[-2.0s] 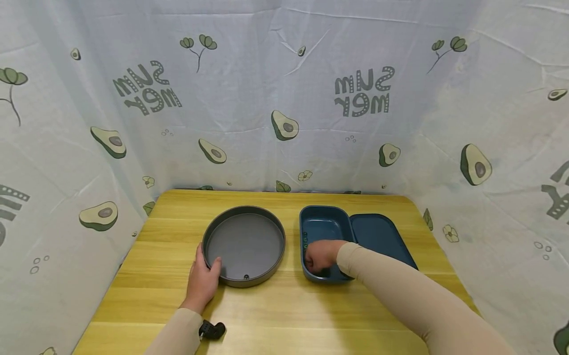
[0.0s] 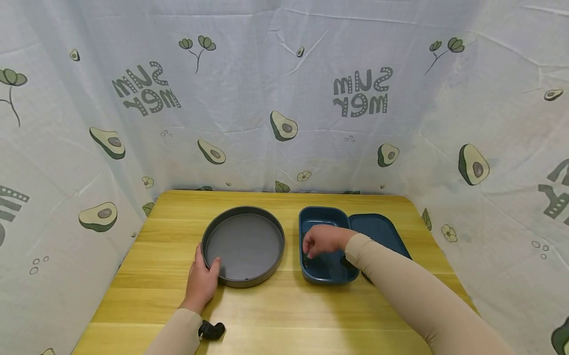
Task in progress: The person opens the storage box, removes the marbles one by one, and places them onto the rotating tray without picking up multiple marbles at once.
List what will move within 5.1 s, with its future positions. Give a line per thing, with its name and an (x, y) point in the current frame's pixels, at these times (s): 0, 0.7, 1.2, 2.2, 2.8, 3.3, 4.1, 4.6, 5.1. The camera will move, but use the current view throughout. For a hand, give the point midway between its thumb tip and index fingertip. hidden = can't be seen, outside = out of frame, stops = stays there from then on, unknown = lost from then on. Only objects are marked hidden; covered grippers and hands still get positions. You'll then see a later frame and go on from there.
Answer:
green glass marble: (306, 255) (297, 242) (289, 242) (276, 246) (260, 266) stops
right hand: (319, 258) (307, 244) (296, 241) (281, 241) (306, 243) (335, 277) (323, 278) (323, 268) (322, 266)

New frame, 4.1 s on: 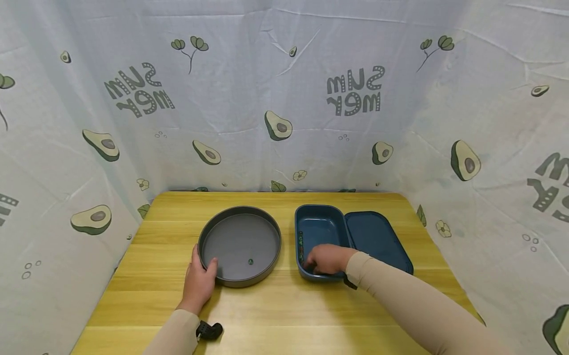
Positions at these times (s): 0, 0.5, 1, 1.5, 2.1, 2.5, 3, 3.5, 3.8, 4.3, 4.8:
amber glass marble: hidden hidden hidden hidden hidden (299, 255) (291, 242) (274, 238) (269, 241) (244, 257) (244, 257)
right hand: (320, 276) (319, 266) (318, 264) (316, 269) (315, 269) (313, 261) (304, 246) (283, 242) (275, 244) (297, 237) (313, 257)

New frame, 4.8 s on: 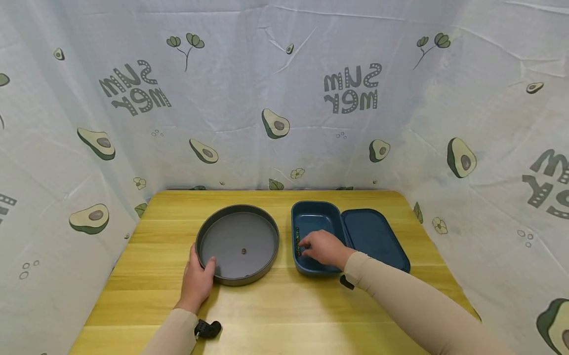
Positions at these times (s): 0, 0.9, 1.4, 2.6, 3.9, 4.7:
red glass marble: hidden hidden hidden (298, 258) (293, 253) (272, 249)
right hand: (311, 254) (310, 258) (310, 260) (308, 261) (307, 251) (288, 246)

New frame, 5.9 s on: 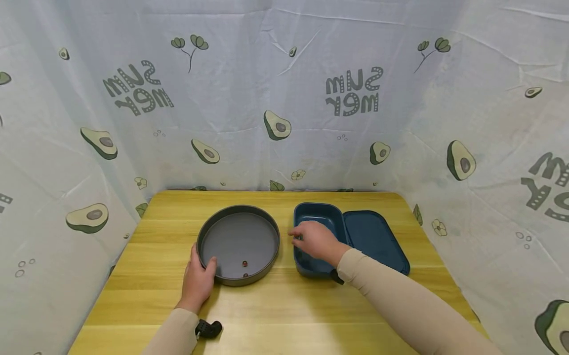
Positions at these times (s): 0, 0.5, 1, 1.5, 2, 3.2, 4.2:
right hand: (300, 243) (316, 266) (321, 273) (321, 273) (326, 271) (320, 274) (317, 262)

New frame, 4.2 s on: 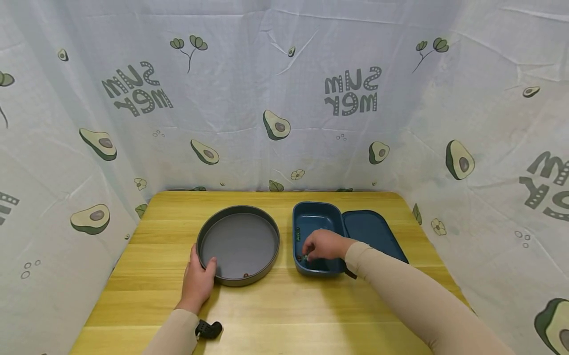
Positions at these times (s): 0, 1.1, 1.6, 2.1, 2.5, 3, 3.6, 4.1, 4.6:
clear glass marble: (305, 258) (283, 239) (275, 240) (272, 239) (270, 239) (252, 271) stops
right hand: (316, 262) (291, 241) (282, 241) (279, 242) (278, 242) (278, 241) (310, 253) (319, 273) (316, 265)

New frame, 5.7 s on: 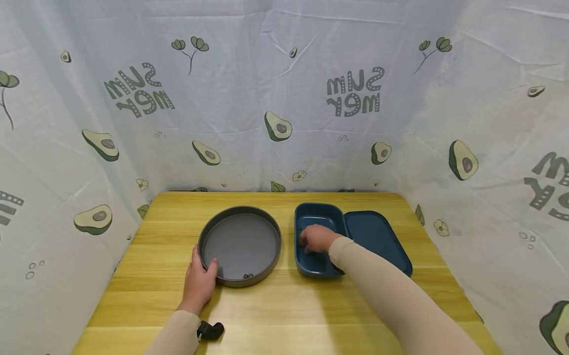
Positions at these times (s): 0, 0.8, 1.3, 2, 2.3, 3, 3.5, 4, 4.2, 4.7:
right hand: (314, 252) (320, 243) (312, 246) (311, 247) (311, 247) (311, 248) (312, 248) (313, 247) (314, 246) (312, 239)

